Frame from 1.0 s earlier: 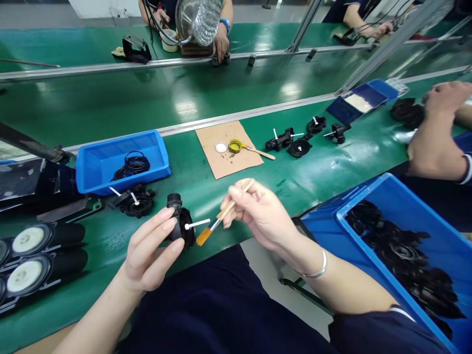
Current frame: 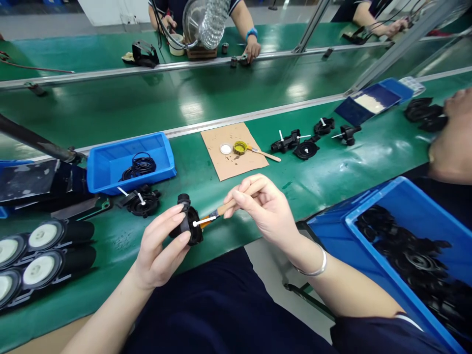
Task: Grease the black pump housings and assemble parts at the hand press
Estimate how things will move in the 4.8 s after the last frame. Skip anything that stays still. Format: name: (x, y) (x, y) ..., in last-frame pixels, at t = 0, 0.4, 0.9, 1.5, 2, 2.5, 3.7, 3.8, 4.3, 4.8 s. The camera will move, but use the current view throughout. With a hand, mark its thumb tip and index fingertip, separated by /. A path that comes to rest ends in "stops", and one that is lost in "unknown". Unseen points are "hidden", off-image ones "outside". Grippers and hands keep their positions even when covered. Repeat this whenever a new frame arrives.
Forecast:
wooden-handled brush with orange bristles: (229, 205) (230, 205) (261, 179) (348, 139) (309, 121) (240, 199) (259, 133) (261, 136) (265, 139) (263, 141)
black pump housing with white shaft: (187, 221) (194, 220) (198, 220) (166, 190) (160, 189) stops
black pump housing with white shaft: (280, 146) (280, 146) (280, 146) (280, 146) (280, 146) (210, 195) (211, 207) stops
left hand: (188, 230)/(188, 239) (191, 231)/(196, 237) (205, 227)/(198, 207) (173, 211)/(178, 200) (182, 213)/(190, 198) (223, 201)/(208, 178) (205, 201)/(210, 191) (205, 202)/(212, 192) (207, 203)/(215, 192) (206, 202)/(218, 195)
right hand: (237, 195)/(246, 198) (236, 198)/(243, 200) (269, 169)/(274, 174) (353, 144)/(343, 135) (301, 128)/(295, 121) (245, 218)/(232, 196) (265, 114)/(268, 119) (268, 117)/(272, 124) (273, 120)/(279, 127) (274, 131)/(277, 133)

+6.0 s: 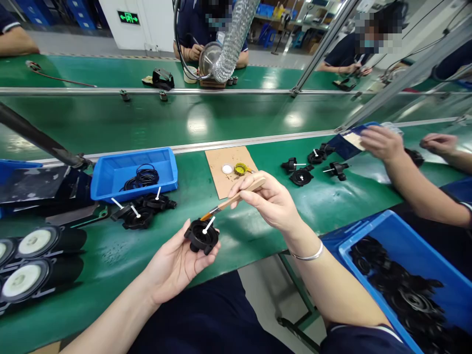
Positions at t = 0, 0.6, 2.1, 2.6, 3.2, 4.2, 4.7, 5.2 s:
wooden-handled brush with orange bristles: (233, 199) (225, 203) (237, 211) (241, 217) (242, 231) (241, 233) (244, 228) (268, 210)
black pump housing with white shaft: (202, 236) (201, 237) (204, 235) (198, 236) (196, 246) (195, 250) (196, 249) (180, 236)
left hand: (193, 222)/(216, 231) (193, 223)/(216, 231) (201, 234)/(206, 220) (207, 247)/(195, 215) (205, 258)/(195, 231) (200, 257)/(193, 241) (201, 257)/(195, 235) (188, 241)/(184, 218)
right hand: (245, 195)/(243, 190) (235, 201)/(232, 196) (237, 214)/(239, 209) (239, 220)/(242, 214) (243, 234)/(248, 231) (242, 237)/(251, 240) (241, 234)/(244, 229) (274, 209)/(278, 216)

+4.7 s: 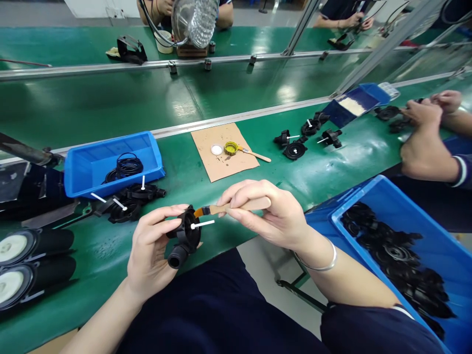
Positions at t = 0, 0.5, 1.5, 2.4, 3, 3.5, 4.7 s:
wooden-handled brush with orange bristles: (232, 207) (259, 185) (320, 135) (228, 179) (235, 174) (228, 180) (203, 191)
black pump housing with white shaft: (185, 234) (173, 223) (137, 219) stops
black pump housing with white shaft: (295, 150) (295, 150) (295, 150) (195, 210) (185, 226) (183, 228) (190, 230)
left hand: (194, 241)/(181, 220) (181, 227)/(172, 204) (194, 237)/(203, 221) (192, 210)/(194, 191) (182, 242)/(191, 211) (170, 225)/(187, 209) (180, 214)/(205, 217)
right hand: (229, 214)/(231, 208) (265, 184)/(270, 190) (318, 129)/(318, 127) (235, 183)/(227, 172) (251, 163)/(240, 168) (236, 169)/(242, 167) (211, 194)/(211, 186)

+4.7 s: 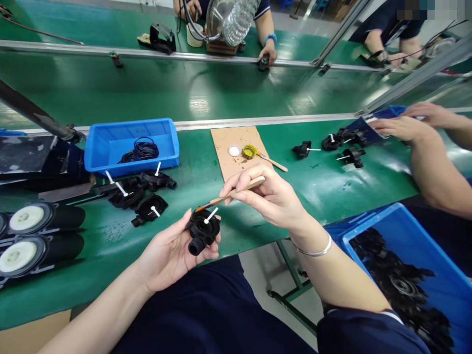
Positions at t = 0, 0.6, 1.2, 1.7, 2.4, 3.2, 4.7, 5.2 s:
wooden-handled brush with orange bristles: (230, 194) (235, 195) (241, 198) (244, 200) (249, 208) (253, 220) (254, 232) (254, 227)
black pump housing with white shaft: (203, 229) (204, 229) (206, 229) (208, 231) (204, 227) (199, 227) (195, 230) (194, 221)
left hand: (195, 212)/(221, 219) (197, 213)/(222, 219) (200, 214)/(219, 222) (204, 219)/(219, 218) (212, 234)/(208, 204) (205, 246)/(204, 208) (193, 242)/(192, 253) unknown
right hand: (236, 198)/(240, 191) (240, 201)/(243, 195) (242, 204)/(246, 196) (244, 203)/(248, 196) (247, 215)/(253, 207) (251, 226)/(259, 218) (257, 229)/(265, 224) (260, 230)/(266, 223)

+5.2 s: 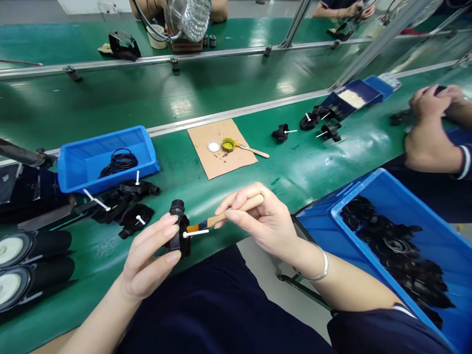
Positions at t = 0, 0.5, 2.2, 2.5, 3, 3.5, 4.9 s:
wooden-handled brush with orange bristles: (225, 215) (221, 211) (298, 101) (250, 164) (244, 126) (238, 128) (252, 131)
black pump housing with white shaft: (181, 222) (180, 214) (158, 201) stops
black pump housing with white shaft: (280, 133) (280, 133) (286, 124) (212, 214) (193, 224) (198, 222) (201, 225)
right hand: (229, 218)/(236, 210) (233, 190)/(235, 196) (291, 106)/(288, 109) (257, 170)/(242, 166) (260, 113)/(247, 117) (233, 117)/(234, 132) (265, 120)/(267, 126)

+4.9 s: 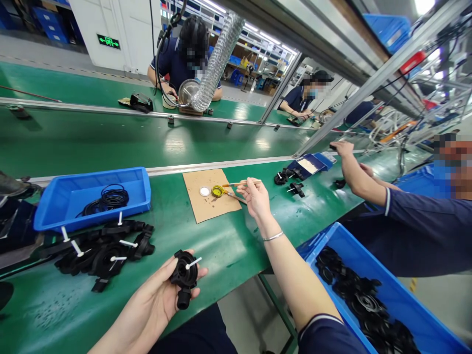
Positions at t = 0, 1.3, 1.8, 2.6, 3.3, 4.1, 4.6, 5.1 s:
wooden-handled brush with orange bristles: (237, 184) (200, 229) (193, 233) (205, 236) (210, 238) (212, 248) (215, 251) (216, 254)
black pump housing with white shaft: (185, 275) (170, 274) (170, 274) (174, 272) (183, 278) (174, 271) (171, 273) (172, 279)
left hand: (182, 263)/(191, 252) (162, 260)/(184, 264) (162, 261)/(184, 262) (165, 259)/(184, 255) (177, 267)/(187, 256) (182, 284)/(168, 252) (184, 295)/(164, 253) (169, 289)/(169, 281)
right hand: (248, 178)/(249, 181) (209, 225)/(208, 221) (202, 230)/(200, 226) (208, 239)/(205, 233) (210, 240)/(212, 236) (215, 252)/(222, 255) (216, 255)/(222, 259) (219, 259)/(224, 263)

